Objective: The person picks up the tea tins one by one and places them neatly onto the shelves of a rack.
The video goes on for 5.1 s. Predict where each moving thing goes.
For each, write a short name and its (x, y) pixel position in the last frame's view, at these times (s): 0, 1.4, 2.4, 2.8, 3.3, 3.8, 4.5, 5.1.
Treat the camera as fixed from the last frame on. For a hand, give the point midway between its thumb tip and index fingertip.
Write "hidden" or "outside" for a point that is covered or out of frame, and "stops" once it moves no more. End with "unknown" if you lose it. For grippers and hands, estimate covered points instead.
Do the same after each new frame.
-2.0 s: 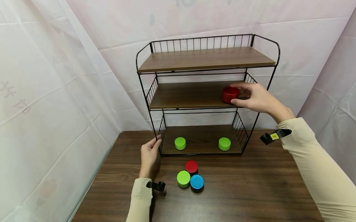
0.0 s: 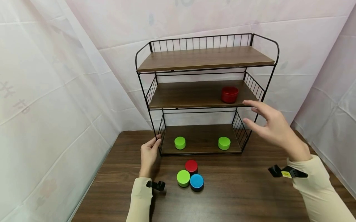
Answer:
right hand: (241, 112) (220, 154) (203, 164) (199, 162) (193, 162) (192, 164) (196, 176) (195, 181)

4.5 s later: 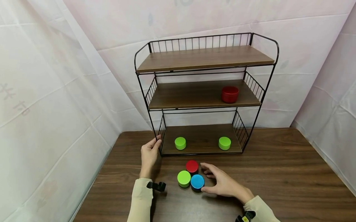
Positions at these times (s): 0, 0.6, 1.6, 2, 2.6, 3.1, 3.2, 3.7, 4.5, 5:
blue round tea tin: (197, 183) (197, 183) (197, 184) (196, 184) (196, 186) (198, 184) (198, 183) (199, 175) (201, 154) (198, 144)
right hand: (197, 176) (195, 182) (194, 184) (192, 185) (192, 186) (193, 184) (193, 183) (195, 176) (198, 154) (195, 144)

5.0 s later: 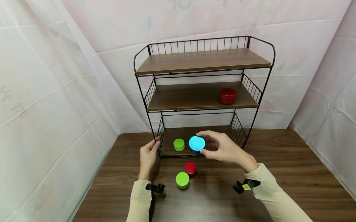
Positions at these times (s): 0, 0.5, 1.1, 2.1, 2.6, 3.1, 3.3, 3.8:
blue round tea tin: (197, 145) (192, 134) (188, 123) (180, 112) (175, 104) (172, 102) (171, 101) (171, 99)
right hand: (194, 145) (190, 134) (186, 123) (177, 110) (172, 103) (169, 99) (167, 98) (167, 96)

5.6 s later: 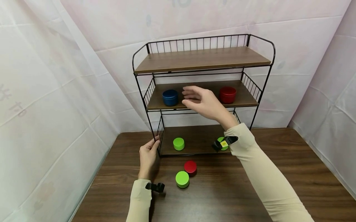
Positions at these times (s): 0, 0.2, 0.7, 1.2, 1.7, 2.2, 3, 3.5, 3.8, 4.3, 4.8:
right hand: (178, 95) (184, 101) (190, 125) (191, 148) (189, 153) (189, 154) (187, 159) (188, 164) (188, 166) stops

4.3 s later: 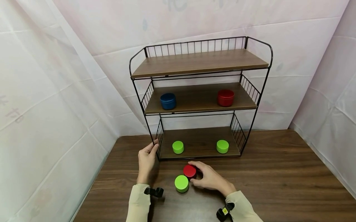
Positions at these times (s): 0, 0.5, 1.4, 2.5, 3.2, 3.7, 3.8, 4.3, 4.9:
red round tea tin: (190, 171) (190, 172) (192, 170) (194, 164) (196, 149) (197, 144) (197, 143) (201, 135) (203, 126)
right hand: (185, 172) (186, 172) (187, 171) (188, 165) (191, 148) (193, 144) (193, 142) (197, 136) (199, 124)

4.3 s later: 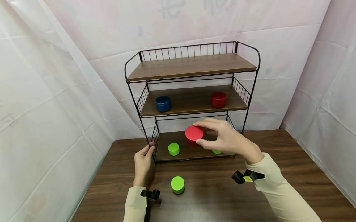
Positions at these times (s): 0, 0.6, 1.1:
red round tea tin: (194, 135) (196, 125) (199, 115)
right hand: (191, 136) (193, 125) (196, 114)

